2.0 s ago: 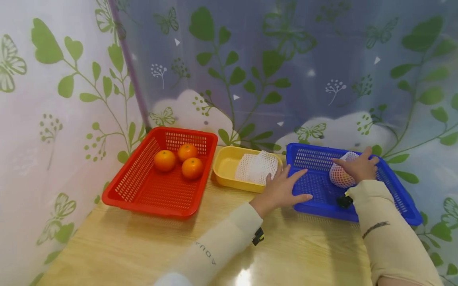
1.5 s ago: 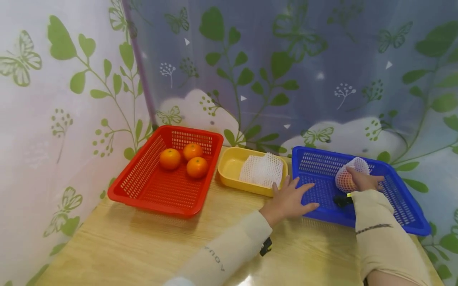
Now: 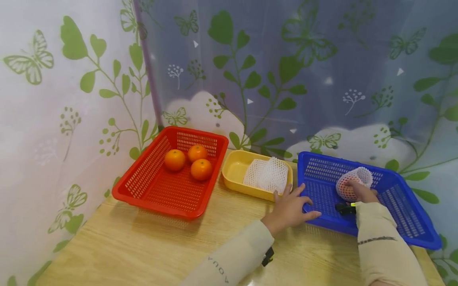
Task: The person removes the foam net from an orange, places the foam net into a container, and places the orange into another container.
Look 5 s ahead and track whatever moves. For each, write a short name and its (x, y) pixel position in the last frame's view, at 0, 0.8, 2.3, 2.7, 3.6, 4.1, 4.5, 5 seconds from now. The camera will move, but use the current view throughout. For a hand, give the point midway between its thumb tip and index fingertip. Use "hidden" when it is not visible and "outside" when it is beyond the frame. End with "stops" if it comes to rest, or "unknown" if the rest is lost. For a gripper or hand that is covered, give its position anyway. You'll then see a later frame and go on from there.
orange: (348, 188) (341, 187) (324, 184) (309, 194) (277, 200) (267, 207) (271, 217) (268, 214)
white foam net: (354, 182) (346, 182) (330, 178) (315, 190) (276, 198) (268, 202) (268, 212) (264, 211)
right hand: (350, 184) (341, 180) (324, 178) (307, 189) (282, 194) (271, 201) (272, 204) (268, 204)

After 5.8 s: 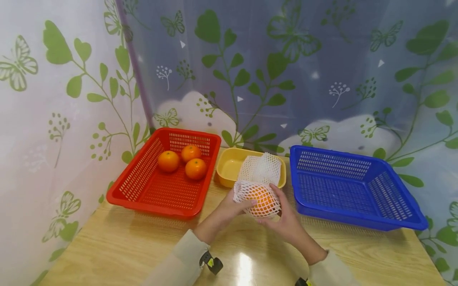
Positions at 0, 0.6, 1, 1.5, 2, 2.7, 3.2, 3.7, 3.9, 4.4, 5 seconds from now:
orange: (262, 202) (267, 206) (265, 209) (263, 211) (260, 223) (259, 224) (257, 224) (258, 226) (258, 226) (257, 229) (256, 231)
white foam net: (257, 199) (263, 206) (262, 214) (260, 215) (257, 230) stops
left hand: (253, 190) (255, 190) (258, 201) (256, 202) (260, 215) (259, 215) (257, 215) (258, 212) stops
right hand: (262, 199) (265, 201) (270, 197) (266, 204) (262, 217) (265, 212) (263, 212) (265, 212) (265, 211) (263, 210) (260, 214)

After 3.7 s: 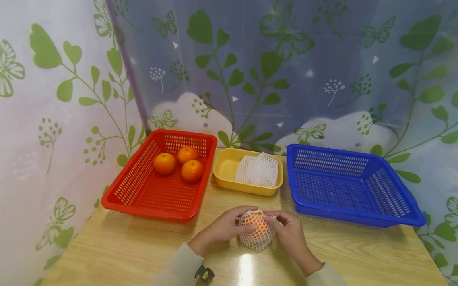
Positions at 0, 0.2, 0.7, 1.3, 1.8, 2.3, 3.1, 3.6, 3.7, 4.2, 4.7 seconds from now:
right hand: (262, 212) (263, 212) (260, 211) (257, 214) stops

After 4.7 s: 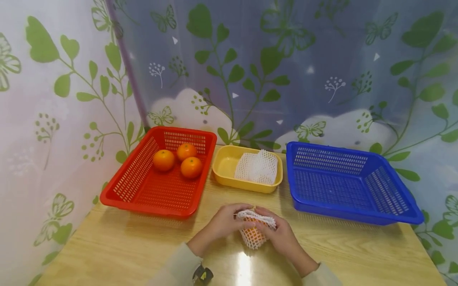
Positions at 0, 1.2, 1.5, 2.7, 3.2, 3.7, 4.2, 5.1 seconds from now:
left hand: (253, 211) (253, 217) (252, 218) (249, 224) (247, 219) (255, 219) (257, 219) (252, 217)

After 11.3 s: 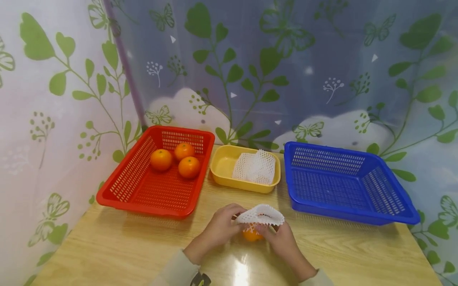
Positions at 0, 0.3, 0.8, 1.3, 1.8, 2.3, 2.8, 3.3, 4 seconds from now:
white foam net: (260, 216) (260, 215) (256, 221) (255, 221) (256, 217) (256, 219) (255, 221) (254, 229) (256, 215)

